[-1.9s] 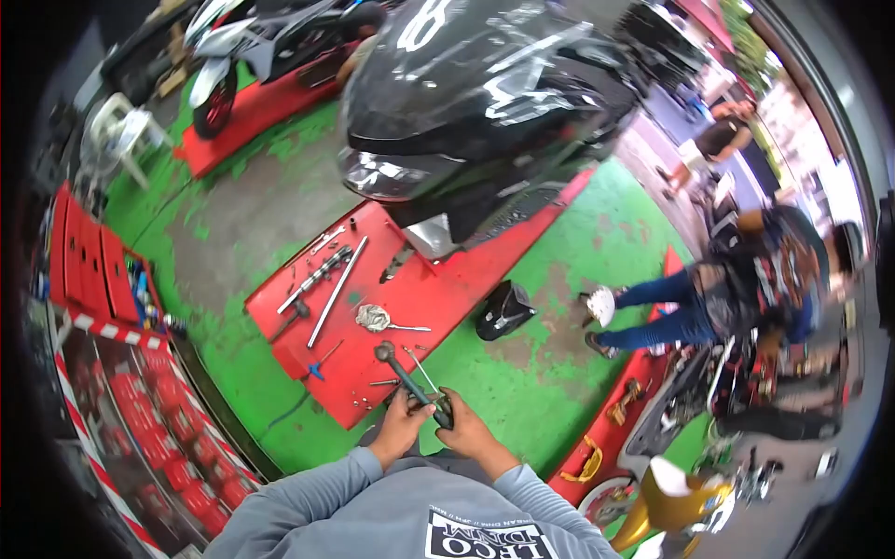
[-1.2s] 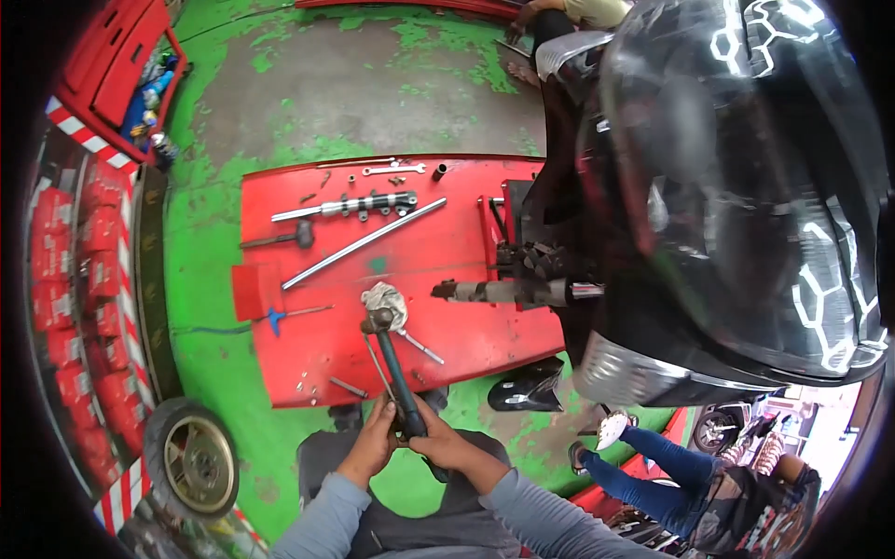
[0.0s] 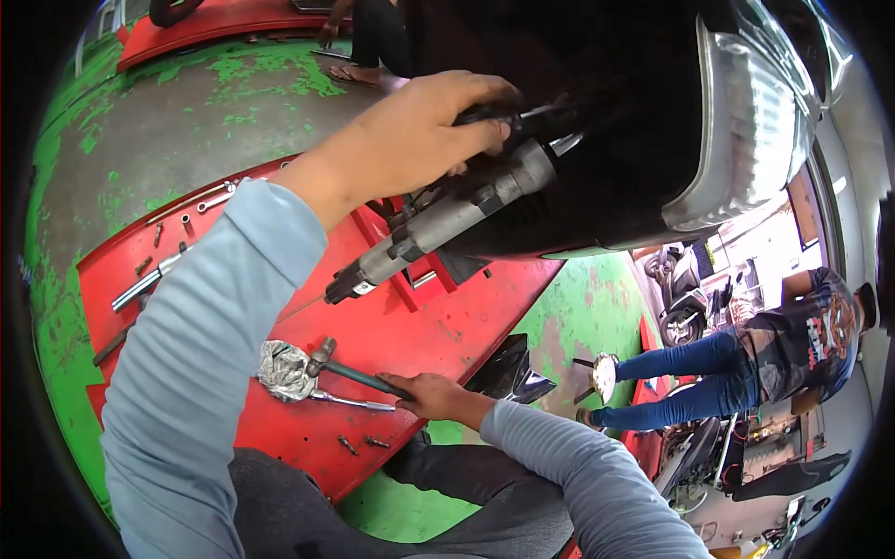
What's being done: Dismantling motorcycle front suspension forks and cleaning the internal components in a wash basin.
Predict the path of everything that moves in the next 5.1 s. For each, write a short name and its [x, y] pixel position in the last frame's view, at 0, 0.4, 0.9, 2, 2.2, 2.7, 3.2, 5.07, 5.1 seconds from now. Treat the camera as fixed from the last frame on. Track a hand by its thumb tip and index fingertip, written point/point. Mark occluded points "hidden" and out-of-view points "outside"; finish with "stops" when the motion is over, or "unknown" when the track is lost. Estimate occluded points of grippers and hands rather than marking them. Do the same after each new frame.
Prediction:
ball-peen hammer with dark green handle: [368, 379] [361, 378] [359, 379] [354, 377] [356, 382] [356, 382] [356, 382] [332, 369] [354, 376]
black-handled screwdriver: [506, 115] [494, 126] [499, 123] [496, 134] [500, 144] [487, 144] [462, 134] [427, 125] [426, 123]
left hand: [508, 124]/[520, 101] [496, 119]/[502, 108] [496, 121]/[511, 107] [503, 143]/[487, 131] [505, 148]/[478, 131] [495, 152]/[471, 116] [441, 177]/[450, 127] [407, 215]/[445, 98] [403, 214]/[440, 99]
right hand: [405, 407]/[384, 372] [393, 405]/[372, 372] [390, 407]/[369, 375] [384, 392]/[384, 372] [364, 365]/[368, 349] [364, 341]/[368, 331] [322, 333]/[350, 293] [302, 390]/[300, 352] [298, 392]/[293, 346]

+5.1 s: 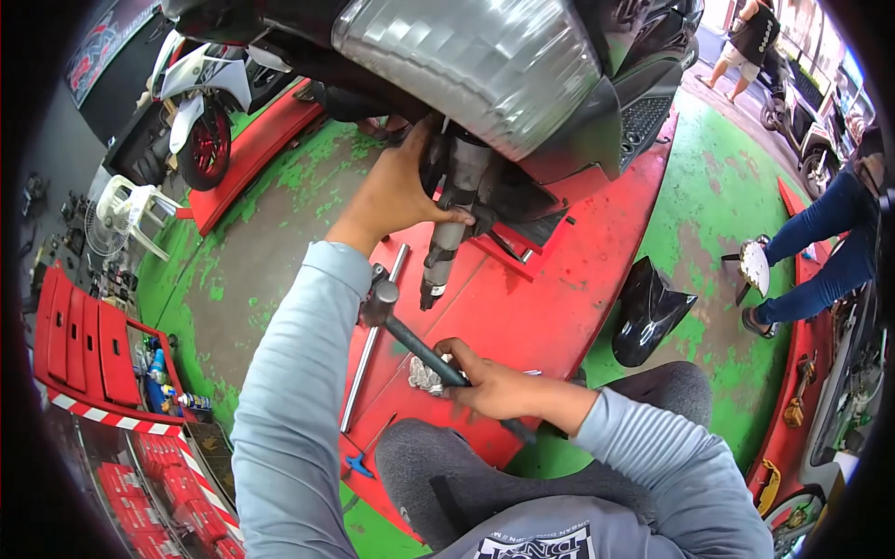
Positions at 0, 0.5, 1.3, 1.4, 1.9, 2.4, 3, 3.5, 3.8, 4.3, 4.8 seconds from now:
ball-peen hammer with dark green handle: [441, 363] [457, 348] [453, 346] [445, 359] [474, 385] [497, 383] stops
black-handled screwdriver: [441, 144] [430, 164] [444, 149] [443, 145] [452, 149] [451, 155] [466, 149] [466, 153] [459, 153] [433, 164] [433, 164]
left hand: [469, 220]/[439, 118] [454, 219]/[435, 129] [475, 226]/[445, 130] [477, 222]/[450, 115] [489, 215]/[460, 118] [495, 210]/[471, 114] [510, 210]/[487, 118] [489, 217]/[490, 123] [491, 200]/[496, 102] [522, 210]/[483, 212] [524, 201]/[516, 208]
right hand: [449, 389]/[439, 356] [437, 356]/[424, 338] [449, 354]/[434, 331] [451, 359]/[442, 351] [482, 389]/[478, 378] [505, 362]/[520, 352] [483, 231]/[461, 256] [478, 247]/[472, 275] [483, 246]/[479, 274] [487, 246]/[461, 247] [499, 240]/[473, 249]

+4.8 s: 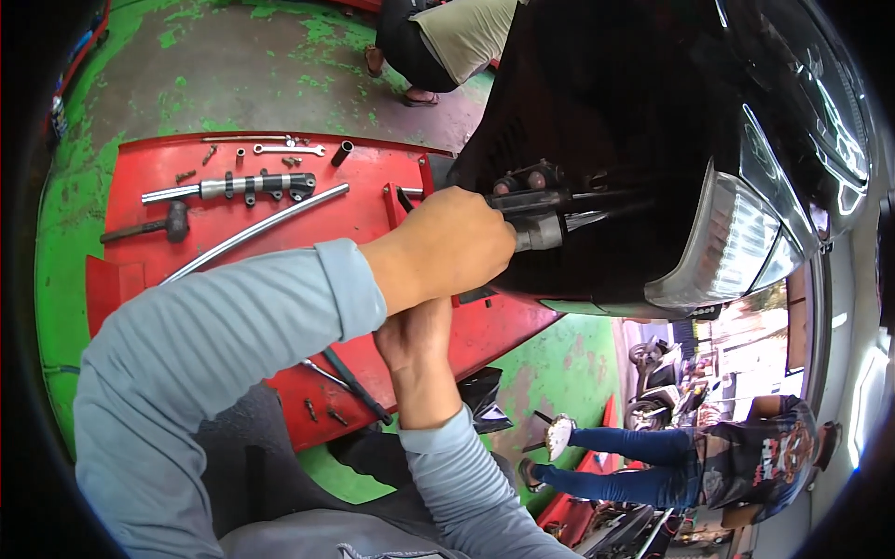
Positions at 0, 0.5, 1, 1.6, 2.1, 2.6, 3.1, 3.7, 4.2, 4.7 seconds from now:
black-handled screwdriver: [552, 200] [552, 200] [552, 200] [552, 200] [552, 200] [557, 170] [551, 183] stops
grey fork leg with chrome tube: [515, 235] [511, 239] [510, 235] [505, 230] [515, 234] [498, 237] [525, 235] [517, 229] [511, 235] [480, 237]
left hand: [494, 252]/[480, 249] [501, 256]/[481, 240] [491, 252]/[471, 234] [487, 237]/[465, 226] [501, 239]/[463, 223] [535, 187]/[507, 164] [552, 253]/[538, 197] [495, 253]/[480, 235] [490, 257]/[473, 241] [463, 257]/[447, 239]
right hand: [437, 255]/[405, 237] [429, 253]/[395, 235] [411, 249]/[386, 254] [407, 239]/[387, 251] [415, 247]/[392, 262] [430, 243]/[404, 266] [423, 256]/[389, 243] [410, 254]/[381, 245] [402, 253]/[377, 255] [374, 264]/[348, 273]

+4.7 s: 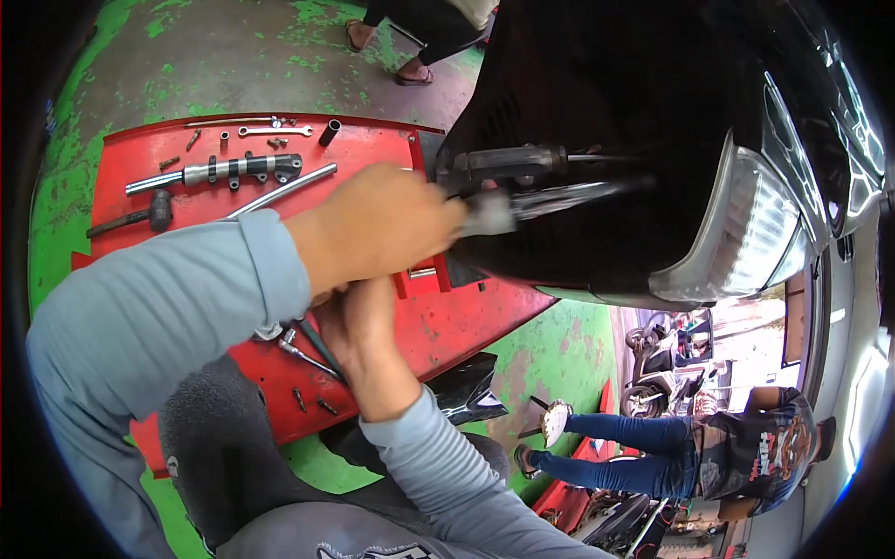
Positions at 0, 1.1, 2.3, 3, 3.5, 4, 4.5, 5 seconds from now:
grey fork leg with chrome tube: [468, 218] [266, 282] [246, 278] [251, 311] [258, 285] [300, 279] [271, 278] [245, 319]
dirty white rag: [268, 331] [268, 331] [362, 278] [292, 315] [308, 288] [386, 282] [314, 213] [220, 217]
left hand: [458, 241]/[441, 221] [259, 291]/[248, 276] [239, 288]/[226, 277] [252, 318]/[233, 307] [245, 303]/[229, 286] [258, 289]/[241, 279] [239, 295]/[227, 287] [211, 293]/[206, 281]
right hand: [365, 248]/[338, 257] [230, 343]/[245, 369] [361, 297]/[386, 265] [286, 313]/[283, 289] [310, 293]/[308, 264] [384, 286]/[398, 251] [264, 224]/[316, 176] [182, 221]/[236, 125]

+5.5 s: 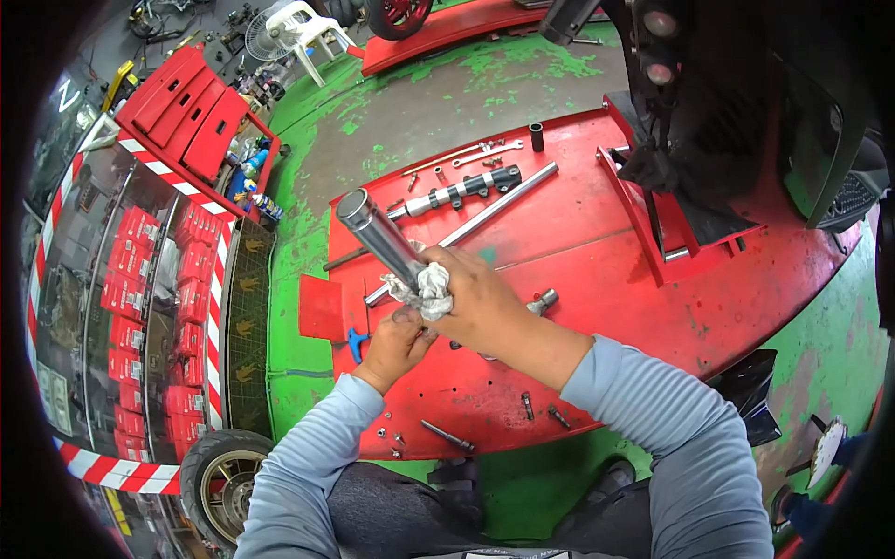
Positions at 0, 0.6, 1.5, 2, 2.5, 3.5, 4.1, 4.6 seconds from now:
grey fork leg with chrome tube: [407, 268] [454, 281] [536, 264] [521, 296] [519, 284] [490, 284] [453, 292] [423, 278]
dirty white rag: [425, 288] [516, 268] [506, 281] [479, 323] [495, 304] [475, 305] [453, 311] [432, 289]
left hand: [434, 333]/[430, 326] [451, 323]/[440, 318] [512, 329]/[501, 317] [487, 335]/[489, 314] [489, 342]/[484, 329] [474, 347]/[471, 334] [448, 335]/[446, 324] [367, 216]/[366, 166]
right hand: [420, 312]/[429, 259] [499, 300]/[509, 249] [510, 276]/[516, 265] [499, 335]/[497, 310] [495, 313]/[494, 286] [445, 299]/[457, 269] [446, 335]/[449, 273] [421, 311]/[430, 261]

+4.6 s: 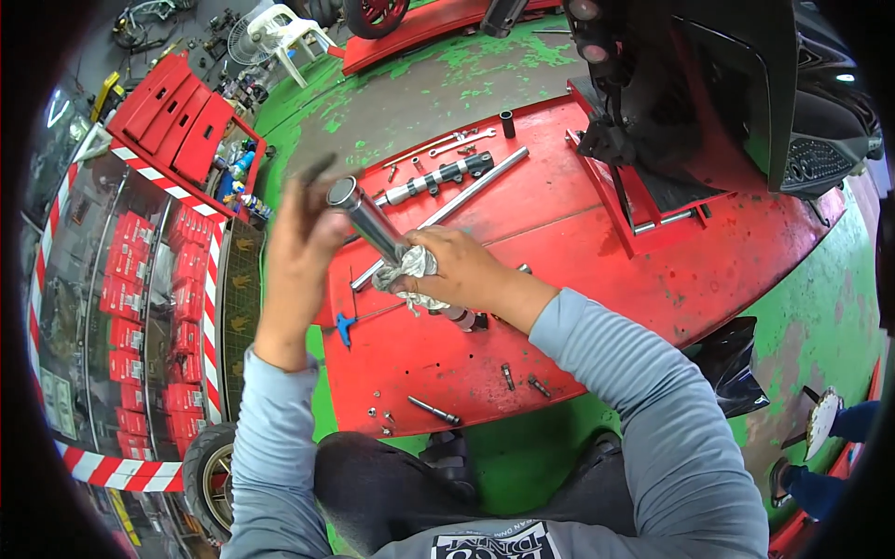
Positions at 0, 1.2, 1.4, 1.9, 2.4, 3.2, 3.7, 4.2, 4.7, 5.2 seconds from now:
grey fork leg with chrome tube: [401, 261] [371, 279] [370, 280] [387, 287] [371, 281] [354, 289] [355, 290] [356, 286] [355, 274] [353, 275]
dirty white rag: [410, 271] [400, 290] [406, 283] [459, 218] [362, 279] [366, 285] [372, 274] [373, 281] [476, 235] [378, 273]
left hand: [341, 201]/[341, 159] [319, 223]/[331, 243] [325, 220]/[338, 247] [311, 231]/[322, 249] [279, 251]/[295, 263] [248, 267]/[268, 279] [248, 268]/[268, 284] [261, 270]/[274, 284] [254, 232]/[280, 245] [252, 231]/[264, 251]
right hand: [401, 292]/[407, 245] [382, 302]/[392, 265] [396, 290]/[399, 272] [448, 207]/[454, 200] [359, 281]/[365, 257] [369, 293]/[368, 273] [375, 287]/[375, 274] [381, 288]/[379, 270] [502, 225]/[490, 218] [380, 290]/[386, 262]

